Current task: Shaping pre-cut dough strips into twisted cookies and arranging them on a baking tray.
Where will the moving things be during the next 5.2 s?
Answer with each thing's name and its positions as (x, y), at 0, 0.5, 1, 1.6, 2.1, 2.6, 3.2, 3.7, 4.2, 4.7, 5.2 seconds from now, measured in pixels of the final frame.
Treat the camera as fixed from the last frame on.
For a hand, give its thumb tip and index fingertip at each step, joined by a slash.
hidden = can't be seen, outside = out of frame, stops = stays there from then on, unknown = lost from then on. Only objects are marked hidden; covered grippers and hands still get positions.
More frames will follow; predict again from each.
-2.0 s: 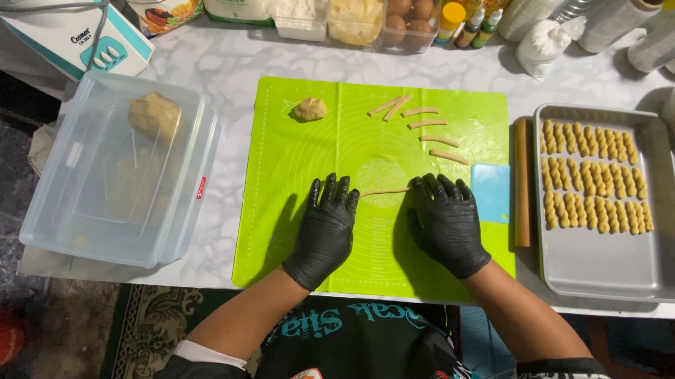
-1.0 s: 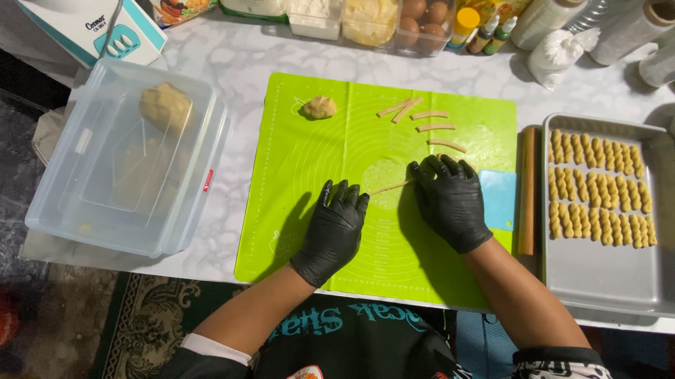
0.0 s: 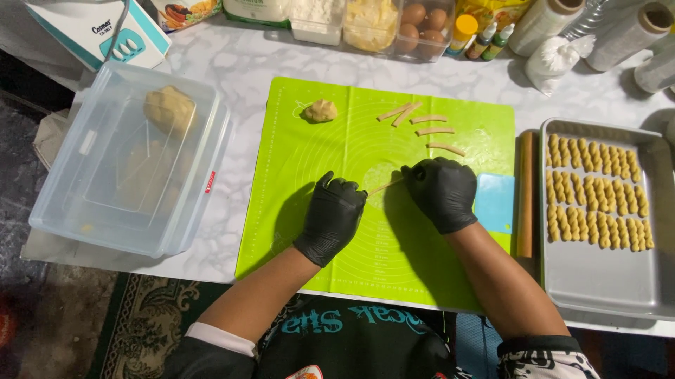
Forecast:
thin dough strip: (385, 186) (384, 186) (385, 185) (385, 174) (388, 173) (406, 177) (400, 169) (395, 172) (394, 178) stops
left hand: (360, 203)/(363, 198) (362, 203)/(365, 195) (372, 183)/(363, 195) (383, 172)/(388, 169) (390, 175)/(398, 163) (403, 172)/(409, 172) (388, 163)/(396, 161) (384, 166)/(390, 163) (387, 174)/(391, 168) stops
right hand: (405, 171)/(418, 176) (402, 173)/(413, 174) (402, 173)/(408, 171) (391, 180)/(391, 175) (394, 179)/(395, 174) (421, 162)/(401, 177) (404, 176)/(401, 161) (411, 170)/(406, 165) (406, 181)/(405, 165) (405, 182)/(406, 166) (402, 184)/(406, 166)

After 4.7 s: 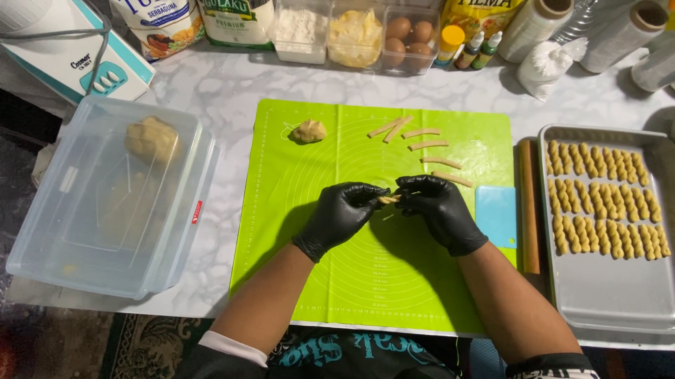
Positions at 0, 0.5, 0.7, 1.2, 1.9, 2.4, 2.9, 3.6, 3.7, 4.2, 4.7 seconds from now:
left hand: (384, 199)/(385, 192) (384, 195)/(382, 193) (379, 200)/(373, 198) (371, 200)/(366, 203) (368, 203)/(369, 206) (367, 203)/(366, 203) (365, 201)/(364, 201) (367, 202)/(365, 201) (368, 201)/(365, 200) (365, 201)/(364, 195) (364, 201)/(364, 194)
right hand: (401, 202)/(401, 184) (398, 204)/(401, 185) (393, 205)/(394, 192) (392, 206)/(387, 196) (388, 210)/(387, 201) (393, 209)/(398, 200) (398, 211)/(403, 199) (396, 212)/(403, 199) (398, 212)/(404, 200) stops

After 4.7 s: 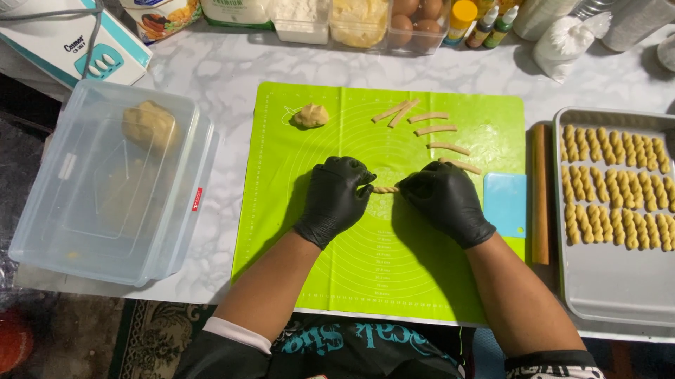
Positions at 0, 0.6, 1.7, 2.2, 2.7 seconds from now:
thin dough strip: (385, 189) (386, 190) (379, 189) (404, 182) hidden
left hand: (367, 188)/(367, 180) (368, 186)/(368, 179) (353, 182)/(369, 172) (350, 183)/(372, 168) (350, 184)/(377, 164)
right hand: (405, 196)/(408, 187) (403, 194)/(407, 186) (383, 199)/(380, 185) (402, 186)/(404, 179) (617, 257)/(620, 249)

